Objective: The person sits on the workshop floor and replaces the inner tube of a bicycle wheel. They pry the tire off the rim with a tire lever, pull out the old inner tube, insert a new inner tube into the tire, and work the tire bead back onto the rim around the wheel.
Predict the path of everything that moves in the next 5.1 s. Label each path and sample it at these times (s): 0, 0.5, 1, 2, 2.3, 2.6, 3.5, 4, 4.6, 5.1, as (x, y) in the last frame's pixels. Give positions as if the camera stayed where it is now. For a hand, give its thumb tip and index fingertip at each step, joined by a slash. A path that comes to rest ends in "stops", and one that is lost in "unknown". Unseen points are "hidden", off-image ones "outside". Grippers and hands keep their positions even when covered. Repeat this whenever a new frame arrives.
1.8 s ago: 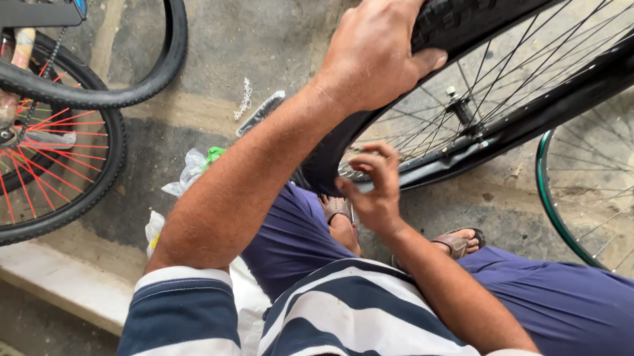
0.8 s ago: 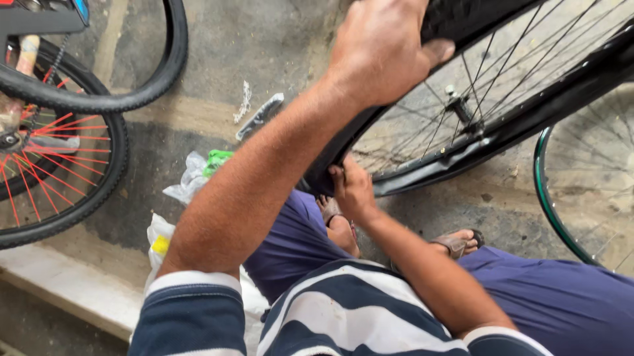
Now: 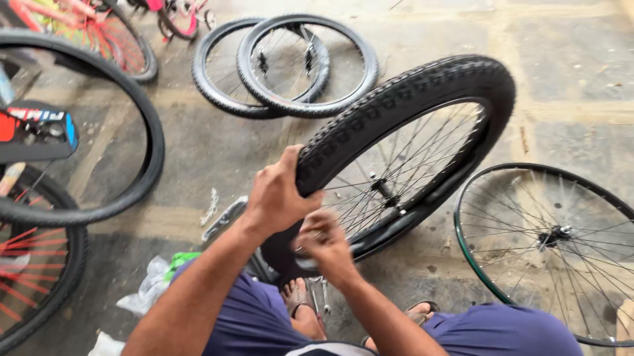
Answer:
bicycle wheel with black knobby tire: (391, 173) (391, 167) (391, 173) (402, 179) (394, 175) (395, 175) (386, 178) (396, 170) (426, 159) (411, 165)
left hand: (320, 193)/(299, 148) (326, 187)/(308, 138) (345, 190)/(326, 134) (325, 199)/(313, 159) (328, 195)/(313, 151) (336, 196)/(320, 150) (313, 205)/(309, 160) (315, 194)/(311, 142) (346, 203)/(321, 144) (304, 199)/(287, 162)
right hand: (308, 235)/(313, 212) (317, 243)/(301, 218) (294, 230)/(295, 218) (318, 262)/(296, 229) (307, 254)/(296, 232) (302, 233)/(301, 216) (323, 220)/(327, 205) (302, 228)/(301, 212) (321, 196)/(317, 196) (300, 257)/(301, 217)

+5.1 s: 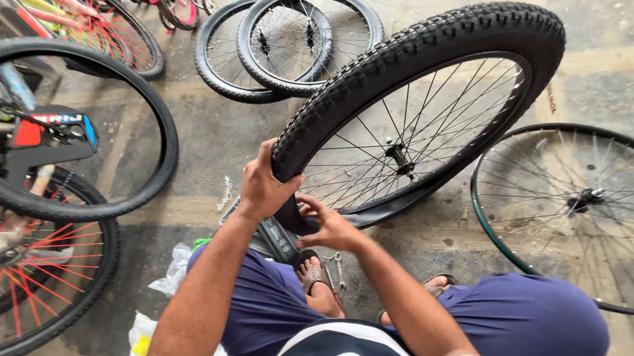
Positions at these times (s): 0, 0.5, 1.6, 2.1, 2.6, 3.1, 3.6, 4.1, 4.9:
bicycle wheel with black knobby tire: (411, 133) (399, 146) (420, 126) (393, 132) (388, 139) (399, 125) (404, 111) (432, 109) (400, 134)
left hand: (301, 177)/(280, 140) (313, 178)/(293, 139) (337, 169)/(317, 122) (330, 174)/(301, 122) (319, 156)/(302, 118) (317, 143)/(306, 105) (331, 139)/(318, 93) (345, 146)/(343, 97) (307, 153)/(295, 122)
right hand: (305, 234)/(304, 196) (322, 254)/(310, 223) (307, 197)/(310, 189) (362, 156)/(366, 139) (335, 240)/(326, 199) (311, 226)/(296, 197) (327, 170)/(323, 158) (308, 175)/(307, 169) (334, 187)/(338, 171)

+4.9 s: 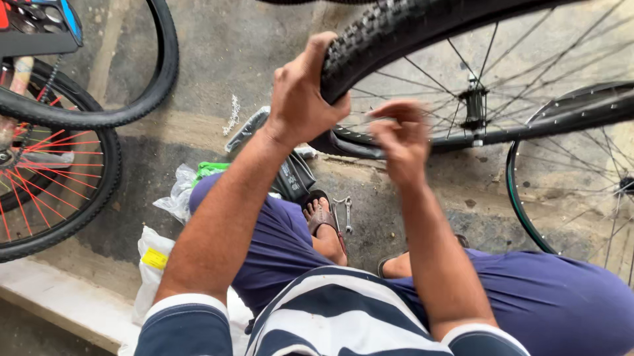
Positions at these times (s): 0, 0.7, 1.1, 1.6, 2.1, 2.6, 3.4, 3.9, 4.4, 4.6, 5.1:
bicycle wheel with black knobby tire: (475, 79) (479, 69) (516, 48) (532, 43) (469, 81) (449, 77) (462, 87) (454, 90) (446, 94) (440, 53) (470, 59)
red-handled screwdriver: (339, 232) (339, 232) (339, 232) (339, 232) (339, 232) (339, 232) (339, 232) (339, 232) (342, 234) (350, 220) (362, 117)
left hand: (341, 86)/(334, 40) (355, 84)/(351, 25) (380, 80)/(380, 1) (412, 52)/(399, 16) (425, 74)/(399, 7) (349, 108)/(315, 61) (366, 107)/(351, 58) unknown
right hand: (367, 134)/(374, 113) (337, 174)/(323, 137) (362, 117)/(355, 103) (348, 113)/(347, 105) (400, 80)/(393, 79) (352, 199)/(335, 164) (356, 176)/(337, 150) (357, 206)/(351, 201) (337, 247)/(333, 236) (345, 223)/(348, 223) (363, 122)/(354, 117)

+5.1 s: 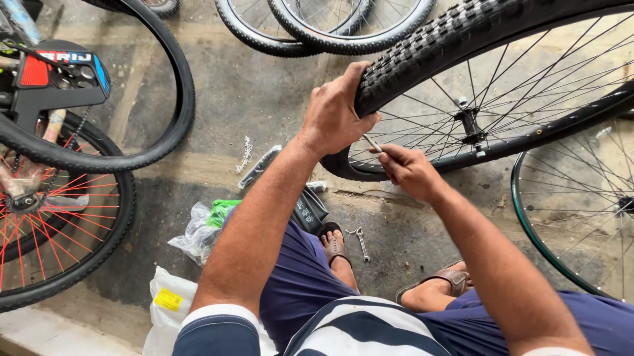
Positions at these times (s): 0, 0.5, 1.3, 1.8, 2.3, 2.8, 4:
bicycle wheel with black knobby tire: (475, 99) (501, 89) (496, 97) (476, 104) (483, 106) (497, 111) (483, 122)
red-handled screwdriver: (380, 151) (332, 154) (341, 177) (386, 170) (390, 175) (328, 201) (322, 210)
left hand: (375, 116)/(368, 64) (389, 116)/(380, 56) (416, 96)/(390, 63) (370, 138)/(348, 119) (379, 139)/(358, 124) (393, 140)/(375, 120) (394, 124)/(372, 118)
right hand: (379, 156)/(369, 152) (332, 145)/(317, 150) (331, 165)/(323, 166) (374, 175)/(375, 180) (379, 176)/(383, 184) (351, 166)/(340, 177) (340, 180)/(327, 187)

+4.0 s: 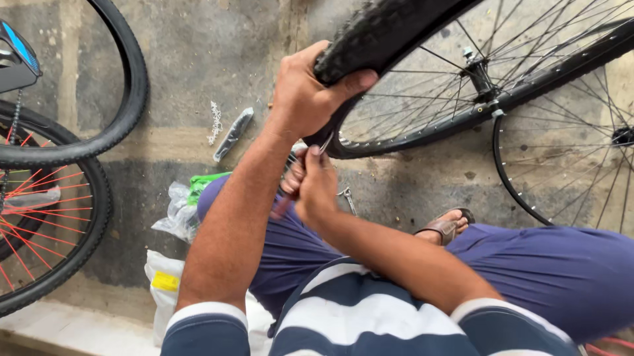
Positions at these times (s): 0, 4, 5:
bicycle wheel with black knobby tire: (474, 64) (413, 38) (410, 49)
red-handled screwdriver: (299, 183) (383, 209) (383, 209)
left hand: (367, 77)/(341, 72) (256, 45)/(315, 63) (248, 44)/(314, 61)

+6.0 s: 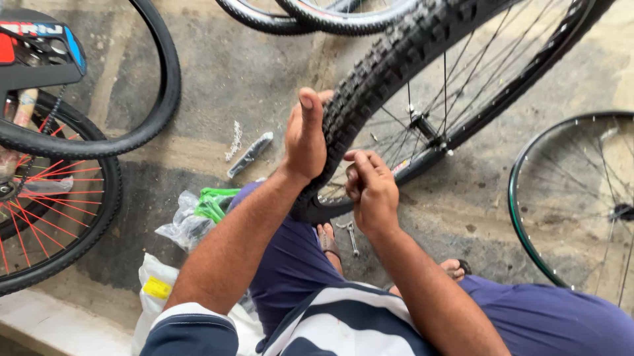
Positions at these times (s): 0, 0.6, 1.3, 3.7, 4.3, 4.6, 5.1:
bicycle wheel with black knobby tire: (431, 109) (438, 98) (438, 109) (440, 178) (447, 148) (445, 155) (442, 158)
left hand: (306, 97)/(344, 112) (336, 153)/(314, 147) (340, 157)/(317, 153) (461, 158)/(423, 88) (378, 179)/(364, 104) (374, 179)/(361, 106) (372, 179)/(361, 107)
right hand: (356, 159)/(344, 158) (341, 141)/(327, 151) (349, 140)/(332, 141) (506, 144)/(510, 140) (364, 166)/(359, 161) (364, 168)/(359, 162) (356, 170)/(352, 165)

